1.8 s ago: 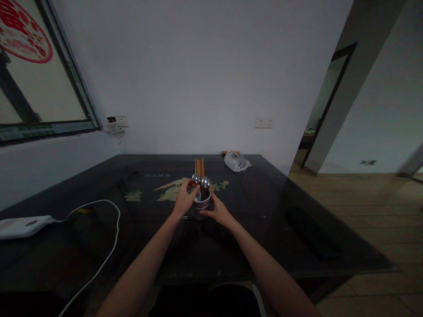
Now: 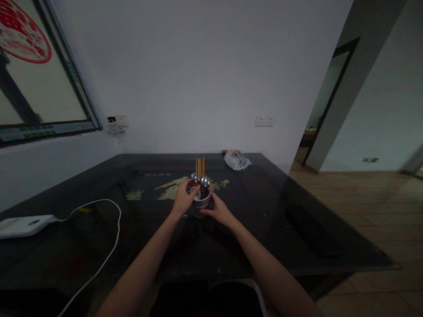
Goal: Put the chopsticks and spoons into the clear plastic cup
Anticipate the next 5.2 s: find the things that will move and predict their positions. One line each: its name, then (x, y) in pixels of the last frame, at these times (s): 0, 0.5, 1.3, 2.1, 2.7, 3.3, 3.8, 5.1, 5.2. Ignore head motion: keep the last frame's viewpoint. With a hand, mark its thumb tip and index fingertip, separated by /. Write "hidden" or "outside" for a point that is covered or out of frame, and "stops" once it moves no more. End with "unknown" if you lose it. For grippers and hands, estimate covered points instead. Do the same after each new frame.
clear plastic cup with utensils: (202, 202) (199, 201) (200, 202) (209, 200) (236, 198) (249, 198) stops
white ceramic spoon: (198, 195) (195, 194) (196, 194) (205, 192) (231, 190) (246, 188) stops
left hand: (198, 187)/(196, 182) (186, 194)/(188, 189) (193, 200)/(196, 197) (203, 209)/(205, 196) (229, 210)/(229, 194) (242, 221)/(242, 200) (244, 222)/(243, 202) (242, 222)/(243, 203) (240, 218)/(243, 205)
right hand: (200, 213)/(203, 193) (201, 213)/(204, 193) (198, 216)/(203, 197) (208, 213)/(211, 196) (235, 210)/(235, 196) (249, 207)/(249, 196) (249, 208)/(249, 196) (256, 213)/(259, 200) (257, 211)/(258, 207)

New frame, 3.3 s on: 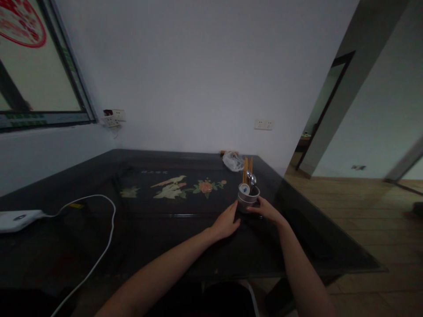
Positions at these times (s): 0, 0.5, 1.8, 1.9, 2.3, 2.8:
left hand: (240, 222)/(240, 201) (241, 223)/(241, 203) (240, 223)/(241, 204) (238, 219)/(241, 206) (206, 209)/(205, 216) (205, 219)/(200, 225)
right hand: (247, 209)/(247, 197) (247, 209)/(247, 197) (254, 214)/(257, 202) (254, 213)/(256, 209) (213, 218)/(215, 224) (210, 220)/(213, 223)

